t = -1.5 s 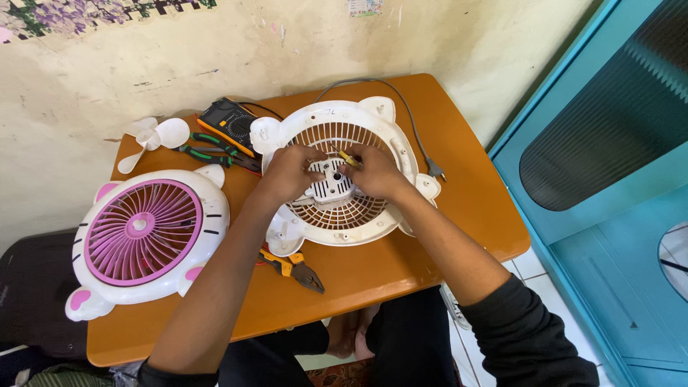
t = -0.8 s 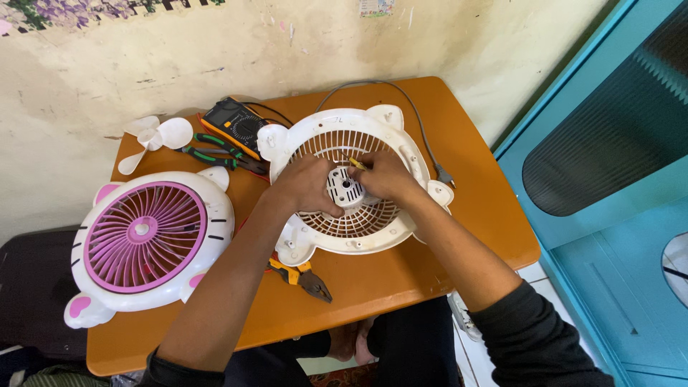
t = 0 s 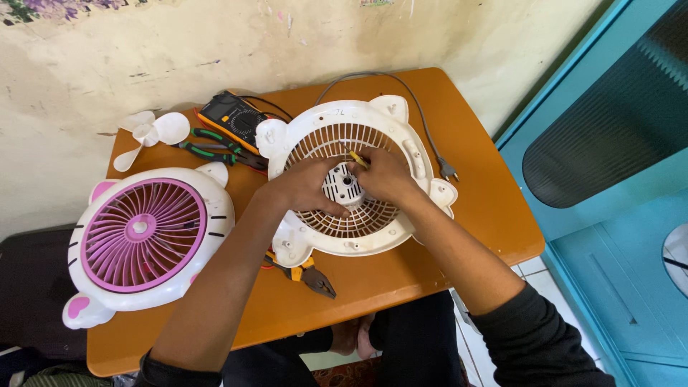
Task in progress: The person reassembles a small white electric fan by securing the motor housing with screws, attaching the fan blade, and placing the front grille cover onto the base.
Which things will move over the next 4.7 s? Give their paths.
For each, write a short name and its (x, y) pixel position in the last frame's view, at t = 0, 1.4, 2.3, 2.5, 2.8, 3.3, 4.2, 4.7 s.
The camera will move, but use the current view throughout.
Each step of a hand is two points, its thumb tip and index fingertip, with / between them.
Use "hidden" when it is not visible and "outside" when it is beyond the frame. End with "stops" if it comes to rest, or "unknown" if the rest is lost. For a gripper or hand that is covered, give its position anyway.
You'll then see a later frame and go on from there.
yellow and clear screwdriver: (359, 159) (358, 166) (366, 157) (361, 159) (356, 162) (353, 167) (380, 158) (414, 138)
left hand: (341, 218)/(344, 161) (341, 208)/(348, 165) (330, 179)/(326, 166) (330, 178)/(325, 170) (330, 175)/(316, 174) (326, 177)/(321, 166) (344, 152)/(347, 148) (361, 193)/(338, 149)
right hand: (351, 166)/(357, 158) (355, 213)/(350, 162) (363, 198)/(358, 159) (361, 206)/(359, 167) (356, 204)/(350, 157) (359, 205)/(345, 160) (373, 187)/(370, 187) (403, 170)/(413, 142)

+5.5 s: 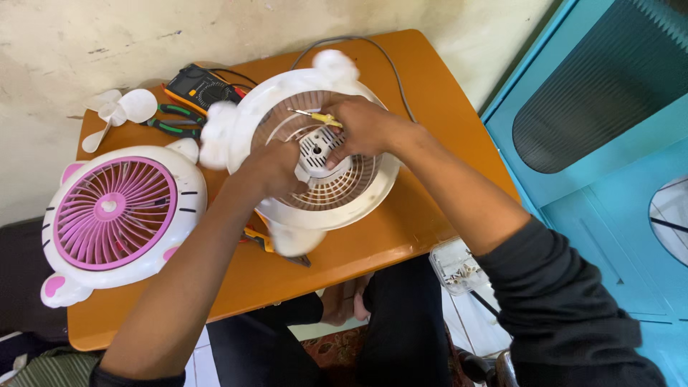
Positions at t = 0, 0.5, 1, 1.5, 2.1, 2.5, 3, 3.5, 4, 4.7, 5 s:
yellow and clear screwdriver: (326, 118) (322, 127) (319, 132) (321, 136) (319, 136) (322, 131) (327, 139) (329, 142) (328, 146) (341, 102) (369, 92)
left hand: (302, 195)/(293, 164) (291, 186)/(297, 154) (293, 181)/(291, 167) (291, 183)/(305, 149) (320, 174)/(327, 148) (318, 181)/(332, 151) (322, 180)/(317, 163) (315, 190)/(324, 153) (322, 191)/(330, 139) (325, 188)/(331, 143) (326, 190)/(331, 136)
right hand: (331, 169)/(323, 127) (320, 173)/(312, 139) (322, 182)/(305, 137) (322, 185)/(310, 140) (330, 188)/(311, 144) (345, 185)/(327, 141) (344, 186)/(341, 150) (342, 185)/(335, 150) (342, 183)/(329, 145) (343, 124)/(358, 109) (373, 120)/(378, 92)

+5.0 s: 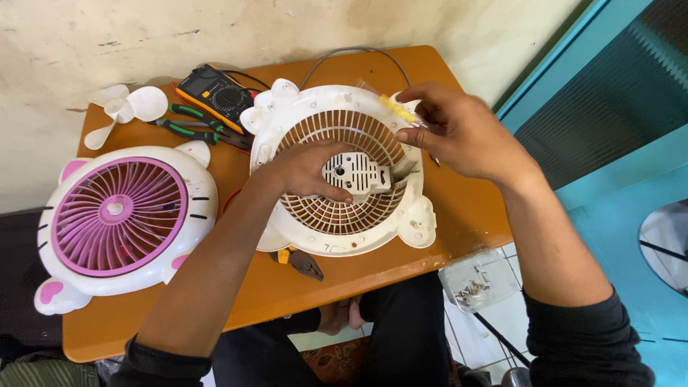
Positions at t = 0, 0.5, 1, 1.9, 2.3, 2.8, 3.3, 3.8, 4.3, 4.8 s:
yellow and clear screwdriver: (401, 111) (384, 142) (357, 151) (364, 143) (364, 141) (354, 156) (361, 150) (365, 148) (372, 142) (372, 148)
left hand: (345, 205)/(351, 150) (347, 200)/(352, 148) (345, 203)/(352, 151) (347, 204)/(352, 151) (347, 204)/(351, 150) (345, 204)/(352, 151) (347, 203)/(352, 152) (351, 188)/(353, 169) (348, 189)/(353, 176) (350, 194)/(354, 180)
right hand: (404, 140)/(409, 111) (381, 144)/(397, 91) (359, 145)/(355, 109) (364, 131)/(366, 97) (366, 128)/(367, 94) (358, 147)/(351, 118) (364, 140)/(364, 111) (371, 140)/(372, 112) (380, 129)/(389, 98) (382, 137)/(389, 110)

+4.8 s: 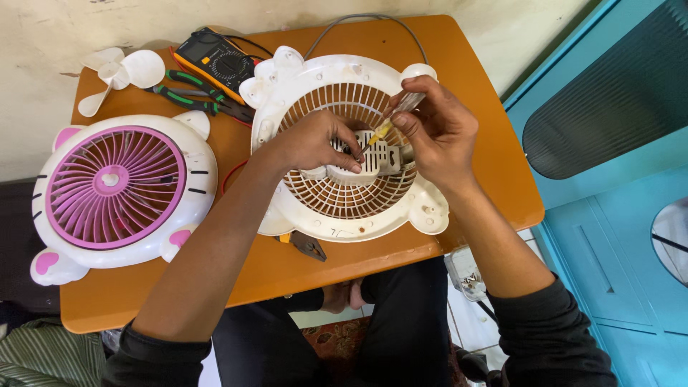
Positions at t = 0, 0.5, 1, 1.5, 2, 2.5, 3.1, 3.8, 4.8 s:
yellow and clear screwdriver: (385, 127) (381, 131) (374, 137) (369, 138) (364, 134) (359, 140) (364, 143) (367, 144) (362, 138)
left hand: (357, 175)/(361, 160) (358, 178)/(362, 162) (352, 184)/(365, 142) (347, 183)/(361, 131) (342, 181)/(360, 124) (350, 184)/(359, 134) (348, 184)/(366, 129) (351, 183)/(367, 130) (353, 188)/(359, 150)
right hand: (396, 115)/(407, 85) (388, 122)/(394, 94) (381, 131)/(383, 102) (382, 125)/(365, 107) (384, 116)/(366, 104) (382, 119)/(360, 105) (371, 127)/(366, 108) (364, 128)/(373, 108) (357, 117)/(382, 111)

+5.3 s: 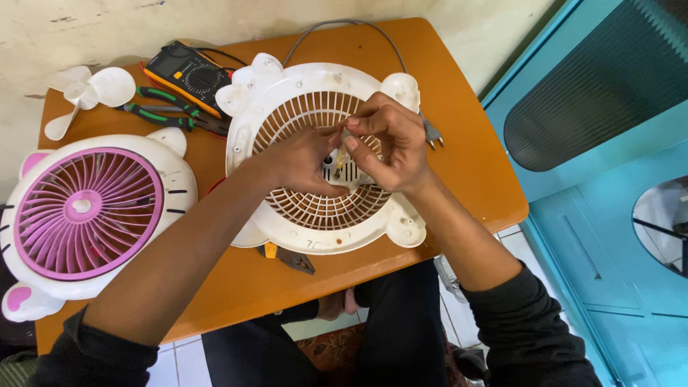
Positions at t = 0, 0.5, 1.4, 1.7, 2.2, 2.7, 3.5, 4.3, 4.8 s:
left hand: (342, 195)/(343, 139) (340, 196)/(337, 158) (341, 201)/(352, 151) (337, 201)/(352, 135) (322, 203)/(335, 158) (323, 200)/(338, 121) (320, 198)/(342, 129) (323, 198)/(330, 145) (321, 195)/(327, 141)
right hand: (352, 138)/(363, 136) (349, 146)/(349, 143) (340, 157)/(343, 146) (341, 147)/(362, 134) (335, 173)/(305, 151) (345, 167)/(344, 164) (359, 169)/(358, 167) (351, 169)/(349, 156) (353, 167)/(354, 156)

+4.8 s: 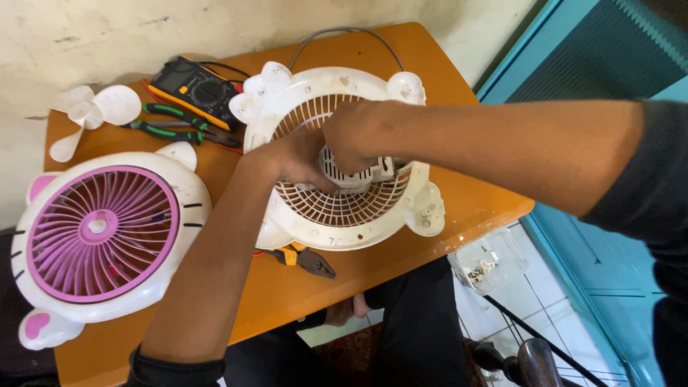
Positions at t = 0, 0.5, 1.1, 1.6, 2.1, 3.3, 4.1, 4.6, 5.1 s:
left hand: (333, 196)/(334, 144) (333, 197)/(336, 141) (335, 197)/(336, 146) (330, 192)/(337, 145) (330, 197)/(332, 150) (332, 201)/(339, 159) (336, 198)/(345, 124) (334, 193)/(339, 143) (336, 194)/(339, 141)
right hand: (364, 166)/(364, 155) (359, 162)/(356, 153) (372, 156)/(371, 158) (351, 164)/(340, 157) (362, 165)/(361, 163) (357, 173)/(356, 171) (362, 164)/(364, 166) (351, 161)/(354, 159) (361, 163)/(367, 158)

